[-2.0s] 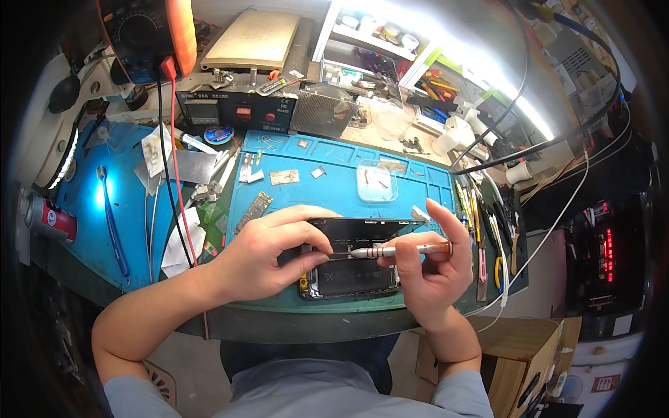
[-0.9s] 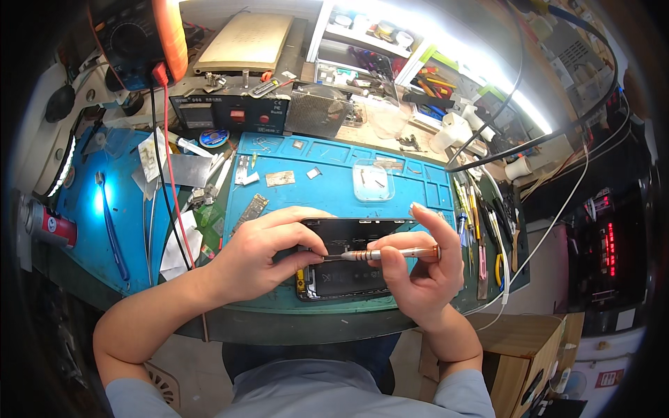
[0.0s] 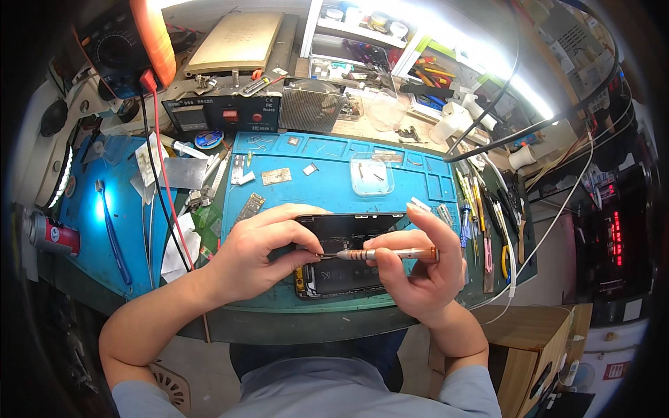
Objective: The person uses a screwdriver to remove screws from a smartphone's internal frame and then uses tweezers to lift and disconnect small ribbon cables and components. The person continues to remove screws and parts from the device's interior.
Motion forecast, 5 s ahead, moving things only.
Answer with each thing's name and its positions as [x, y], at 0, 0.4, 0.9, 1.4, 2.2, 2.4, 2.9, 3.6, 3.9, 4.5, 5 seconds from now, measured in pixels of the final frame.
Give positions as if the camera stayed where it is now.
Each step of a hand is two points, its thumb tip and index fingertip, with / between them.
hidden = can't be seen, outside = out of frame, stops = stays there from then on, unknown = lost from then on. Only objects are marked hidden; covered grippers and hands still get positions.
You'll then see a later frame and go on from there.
silver screwdriver with copper rings: [383, 254] [382, 258] [382, 260] [401, 245] [362, 235] [361, 233] [361, 231] [356, 234] [358, 234] [384, 232] [397, 256]
opened black smartphone: [348, 257] [347, 257] [349, 256] [348, 255] [334, 254] [328, 254] [325, 255] [325, 255] [326, 255] [332, 253] [346, 254]
right hand: [377, 251]/[409, 206] [371, 260]/[402, 218] [372, 262]/[403, 221] [390, 250]/[430, 211] [355, 242]/[379, 190] [360, 238]/[391, 180] [361, 237]/[400, 173] [358, 241]/[390, 179] [359, 241]/[393, 178] [388, 238]/[441, 165] [403, 273]/[463, 217]

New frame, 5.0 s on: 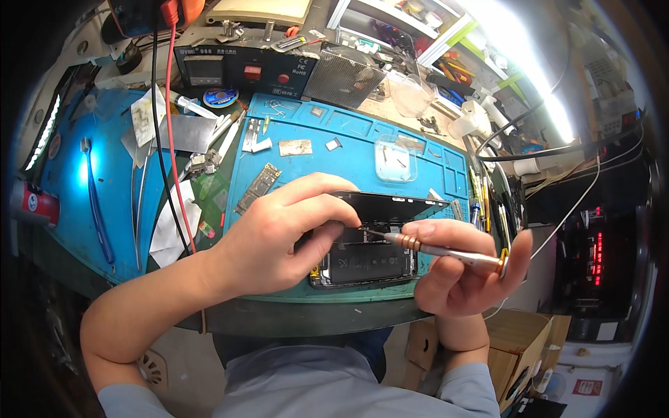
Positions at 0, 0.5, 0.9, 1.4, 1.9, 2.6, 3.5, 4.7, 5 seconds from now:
silver screwdriver with copper rings: [439, 251] [424, 258] [418, 258] [440, 255] [455, 219] [452, 222] hidden [377, 227] [372, 226]
opened black smartphone: [369, 242] [368, 243] [367, 243] [371, 243] [363, 241] [348, 248] [333, 250] stops
left hand: [326, 235]/[349, 229] [340, 249]/[342, 231] [338, 247]/[339, 232] [324, 232]/[347, 222] [287, 224]/[303, 229] [281, 234]/[318, 239] [284, 230]/[314, 239] [296, 259]/[317, 241] [289, 253]/[318, 244]
right hand: [441, 270]/[509, 220] [418, 269]/[436, 241] [409, 267]/[425, 242] [433, 266]/[461, 232] [464, 229]/[508, 166] [438, 233]/[484, 169] [368, 242]/[384, 202] [369, 239]/[382, 196] [365, 239]/[381, 195]

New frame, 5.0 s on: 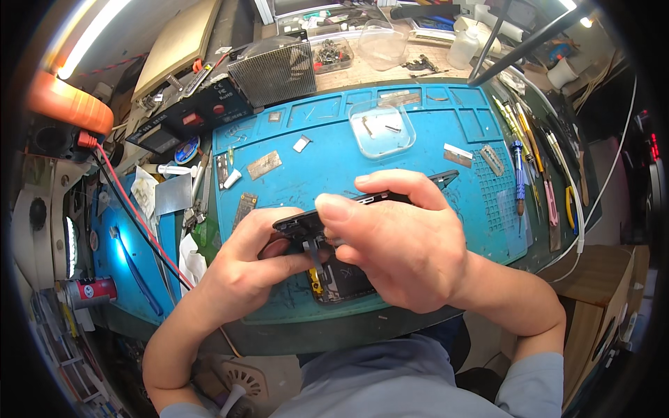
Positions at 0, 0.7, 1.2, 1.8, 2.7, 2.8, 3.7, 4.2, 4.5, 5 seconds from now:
opened black smartphone: [340, 259] [336, 262] [335, 263] [330, 290] [332, 278] [329, 280] [331, 281] [336, 277] stops
left hand: [298, 270]/[321, 255] [286, 262]/[316, 258] [284, 259]/[314, 257] [284, 260]/[307, 249] [276, 254]/[305, 256] [275, 255]/[305, 255] [279, 253]/[311, 252] stops
right hand: [342, 250]/[318, 204] [339, 247]/[311, 201] [337, 244]/[310, 198] [320, 262]/[278, 223] [318, 249]/[280, 193] [316, 252]/[279, 196] [313, 255]/[269, 204] [314, 254]/[269, 200] [311, 252]/[256, 201] [312, 257]/[257, 207]

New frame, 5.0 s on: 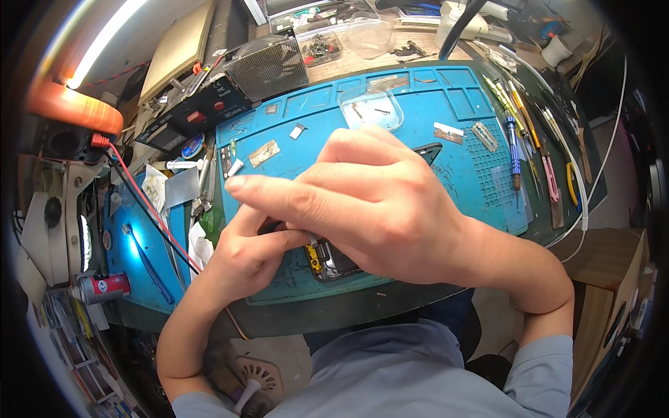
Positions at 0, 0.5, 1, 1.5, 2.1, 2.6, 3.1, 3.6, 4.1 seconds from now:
silver screwdriver with copper rings: hidden hidden hidden [477, 121] [458, 140] stops
gold screwdriver with black cap: hidden hidden hidden [510, 98] [502, 102] [436, 76] [413, 76] [446, 201] [368, 217]
opened black smartphone: [334, 256] [340, 250] [339, 248] [366, 211] [373, 216] [371, 220] [369, 220] [363, 220] [357, 220]
left hand: [283, 236]/[310, 234] [283, 239]/[311, 235] [280, 237]/[306, 234] [277, 232]/[305, 228] [298, 231]/[313, 213] [298, 224]/[322, 214] [302, 228]/[322, 217] [320, 234]/[318, 216] [329, 240]/[317, 217]
right hand: [304, 230]/[250, 183] [311, 220]/[254, 182] [302, 218]/[238, 180] [472, 135]/[472, 93] [509, 102]/[516, 103] [442, 69]/[448, 50] [431, 69]/[441, 52] [480, 202]/[527, 133] [405, 213]/[427, 154]

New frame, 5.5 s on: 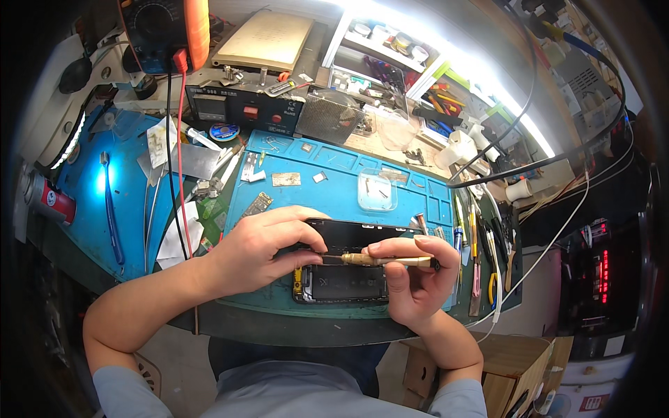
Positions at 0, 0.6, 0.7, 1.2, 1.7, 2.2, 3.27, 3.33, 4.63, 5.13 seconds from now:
gold screwdriver with black cap: [385, 260] [368, 265] [367, 264] [361, 266] [352, 256] [347, 256] [416, 185] [416, 185] [384, 255] [383, 257]
opened black smartphone: [347, 263] [343, 260] [342, 261] [340, 260] [339, 260] [333, 261] [350, 263] stops
left hand: [311, 265]/[316, 250] [296, 243]/[335, 229] [298, 242]/[338, 225] [303, 239]/[339, 219] [295, 236]/[338, 205] [299, 234]/[332, 202] [298, 244]/[328, 216] [298, 243]/[328, 216] [317, 260]/[318, 247] [312, 262]/[316, 249]
right hand: [385, 268]/[414, 239] [359, 268]/[378, 238] [358, 267]/[376, 238] [352, 268]/[356, 240] [354, 262]/[342, 219] [345, 263]/[335, 220] [420, 189]/[432, 175] [419, 190]/[432, 175] [395, 265]/[420, 233] [394, 265]/[420, 235]

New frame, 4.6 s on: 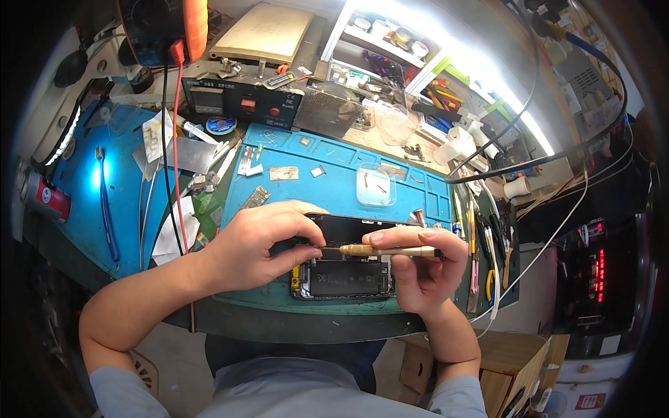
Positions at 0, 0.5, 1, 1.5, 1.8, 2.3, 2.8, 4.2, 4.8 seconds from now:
gold screwdriver with black cap: [385, 251] [383, 252] [383, 254] [372, 255] [363, 248] [347, 246] [343, 233] [458, 188] [414, 171]
opened black smartphone: [345, 259] [345, 259] [344, 259] [343, 256] [342, 253] [340, 256] [329, 260] [349, 257] [350, 258]
left hand: [315, 256]/[317, 242] [310, 257]/[314, 244] [309, 259]/[316, 245] [298, 232]/[333, 204] [294, 230]/[327, 192] [293, 229]/[324, 189] [289, 225]/[310, 185] [289, 233]/[322, 197] [291, 236]/[323, 225]
right hand: [395, 261]/[421, 228] [394, 261]/[421, 230] [389, 260]/[411, 238] [368, 257]/[383, 225] [361, 248]/[369, 211] [355, 245]/[345, 212] [340, 241]/[331, 194] [457, 188]/[488, 156] [421, 171]/[434, 152]

